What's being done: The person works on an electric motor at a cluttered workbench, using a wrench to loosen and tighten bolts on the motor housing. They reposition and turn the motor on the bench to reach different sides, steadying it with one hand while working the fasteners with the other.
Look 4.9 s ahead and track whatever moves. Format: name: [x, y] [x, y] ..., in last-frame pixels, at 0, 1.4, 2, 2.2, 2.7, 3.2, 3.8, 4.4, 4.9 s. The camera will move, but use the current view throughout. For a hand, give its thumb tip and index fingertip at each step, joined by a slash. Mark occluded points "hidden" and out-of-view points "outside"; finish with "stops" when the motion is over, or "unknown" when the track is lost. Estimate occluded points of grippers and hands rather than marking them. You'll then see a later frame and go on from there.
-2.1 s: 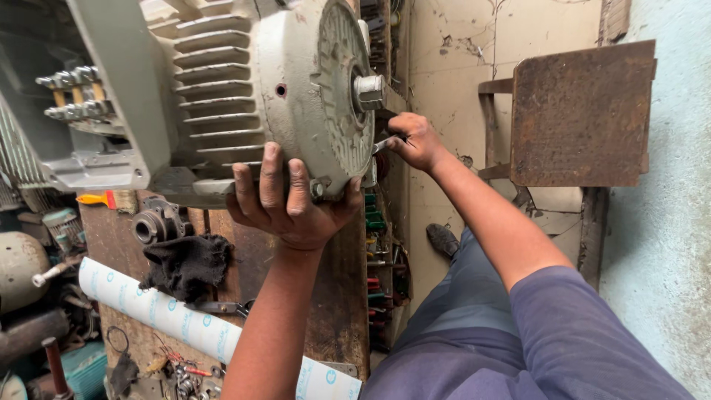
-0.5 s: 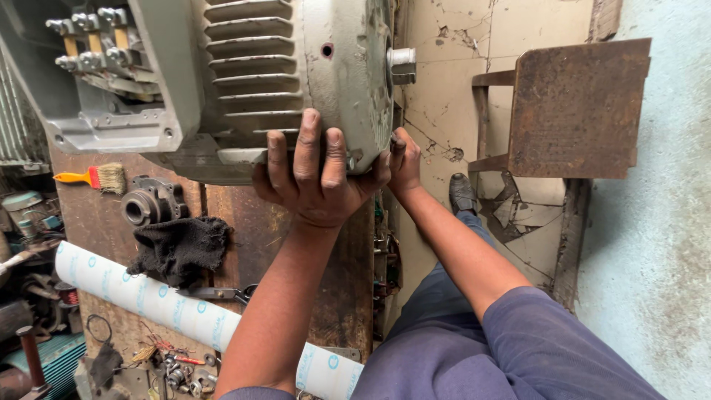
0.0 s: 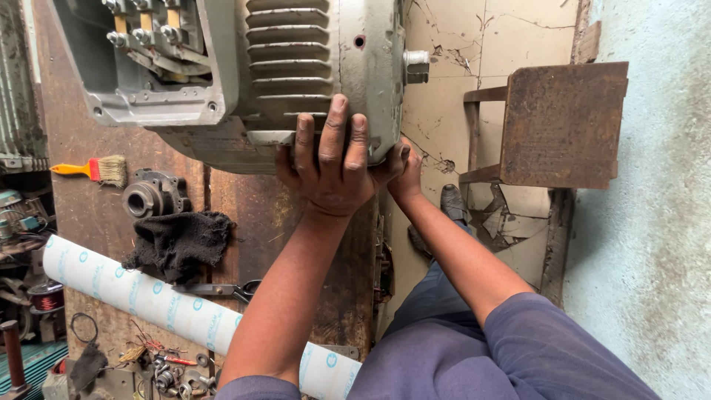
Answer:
silver ring wrench: hidden hidden hidden hidden hidden hidden hidden [406, 120] [399, 141]
grey electric motor with open terminal box: [267, 61] [272, 63] [278, 67] [277, 68] [276, 73] [273, 70] [273, 66] [263, 76] [272, 64]
left hand: [398, 149]/[362, 121] [401, 140]/[370, 110] [382, 125]/[367, 96] [398, 127]/[370, 101] [397, 129]/[370, 97] [396, 129]/[368, 98] [392, 141]/[366, 95] [387, 143]/[368, 103] [363, 136]/[378, 119]
right hand: [390, 135]/[384, 140] [392, 135]/[389, 123] [387, 108]/[375, 92] [393, 116]/[379, 99] [408, 120]/[390, 97] [406, 128]/[396, 97] [413, 120]/[397, 161] [416, 112]/[422, 139] [400, 118]/[396, 157]

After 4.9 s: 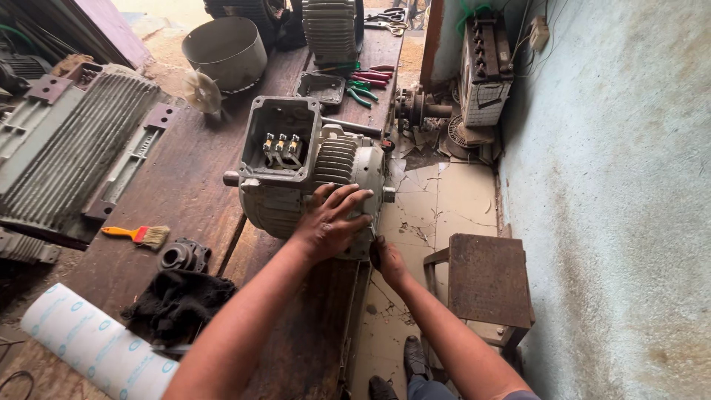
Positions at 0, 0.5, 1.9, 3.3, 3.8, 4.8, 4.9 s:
silver ring wrench: [375, 242] [379, 244] [378, 261] [386, 279] [379, 275] [420, 186] [417, 168]
grey electric motor with open terminal box: [313, 180] [308, 174] [299, 178] [295, 178] [298, 178] [312, 163] [316, 153]
left hand: [355, 231]/[366, 220] [356, 234]/[365, 224] [364, 232]/[369, 222] [373, 226]/[377, 224] [365, 222]/[372, 219] [377, 177]/[374, 166] [375, 170]/[372, 158]
right hand: [378, 226]/[372, 255] [382, 244]/[376, 247] [373, 283]/[381, 242] [360, 331]/[383, 345] [353, 327]/[376, 339] [450, 194]/[444, 183] [443, 169]/[443, 159]

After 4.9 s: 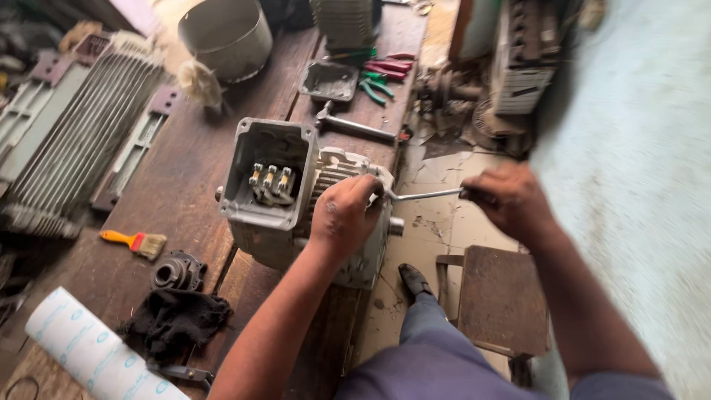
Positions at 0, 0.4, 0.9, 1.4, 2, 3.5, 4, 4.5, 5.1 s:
silver ring wrench: [433, 194] [416, 144] [412, 152] [408, 141] [403, 144] [409, 151] [411, 182] [402, 177] [405, 180]
grey electric motor with open terminal box: [306, 206] [309, 184] [309, 200] [317, 196] [313, 196] [319, 197] stops
left hand: [382, 202]/[379, 190] [391, 188]/[385, 169] [394, 195]/[386, 181] [386, 195]/[371, 183] [386, 186]/[373, 178] [397, 207]/[394, 211] [393, 238]/[388, 228] [388, 228]/[382, 222] [392, 228]/[386, 225]
right hand: [463, 198]/[465, 187] [432, 129]/[427, 110] [448, 121]/[418, 125] [441, 117]/[415, 124] [422, 103]/[415, 104] [418, 119]/[413, 115] [420, 160]/[415, 162] [415, 156]/[409, 155] [415, 166]/[412, 157]

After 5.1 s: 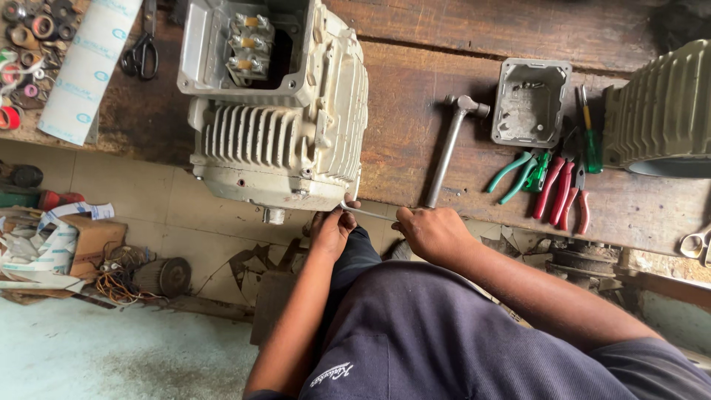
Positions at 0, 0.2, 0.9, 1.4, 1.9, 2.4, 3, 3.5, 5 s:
silver ring wrench: [378, 216] [380, 216] [379, 215] [376, 212] [441, 155] [426, 159] [430, 139] [427, 142] [419, 145]
left hand: [340, 202]/[346, 195] [342, 206]/[347, 197] [343, 198]/[352, 190] [321, 211]/[320, 204] [280, 204]/[271, 206] [259, 206]/[291, 219] [268, 199]/[285, 206] [278, 210]/[271, 218] [272, 208]/[301, 220]
right hand: [394, 227]/[409, 224] [397, 230]/[413, 227] [394, 222]/[410, 218] [396, 219]/[409, 213] [455, 171]/[461, 171] [438, 174]/[442, 171] [440, 157]/[446, 156] [441, 160]/[446, 157] [435, 161]/[440, 156]

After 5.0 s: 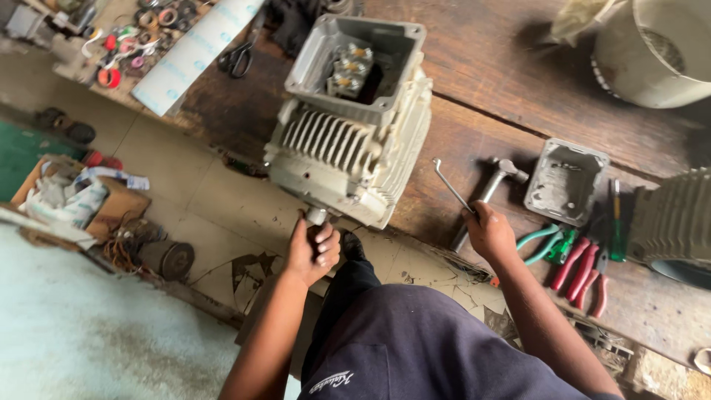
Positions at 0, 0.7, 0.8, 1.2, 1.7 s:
silver ring wrench: [455, 192] [448, 179] [444, 179] [434, 188] [434, 188]
grey electric motor with open terminal box: [350, 124] [365, 125] stops
left hand: [303, 214]/[326, 233] [317, 212]/[329, 225] [327, 217]/[327, 225] [319, 207]/[341, 229] [316, 203]/[337, 232]
right hand: [464, 212]/[469, 209] [454, 217]/[456, 200] [445, 215]/[452, 199] [422, 223]/[427, 213] [370, 283]/[355, 257]

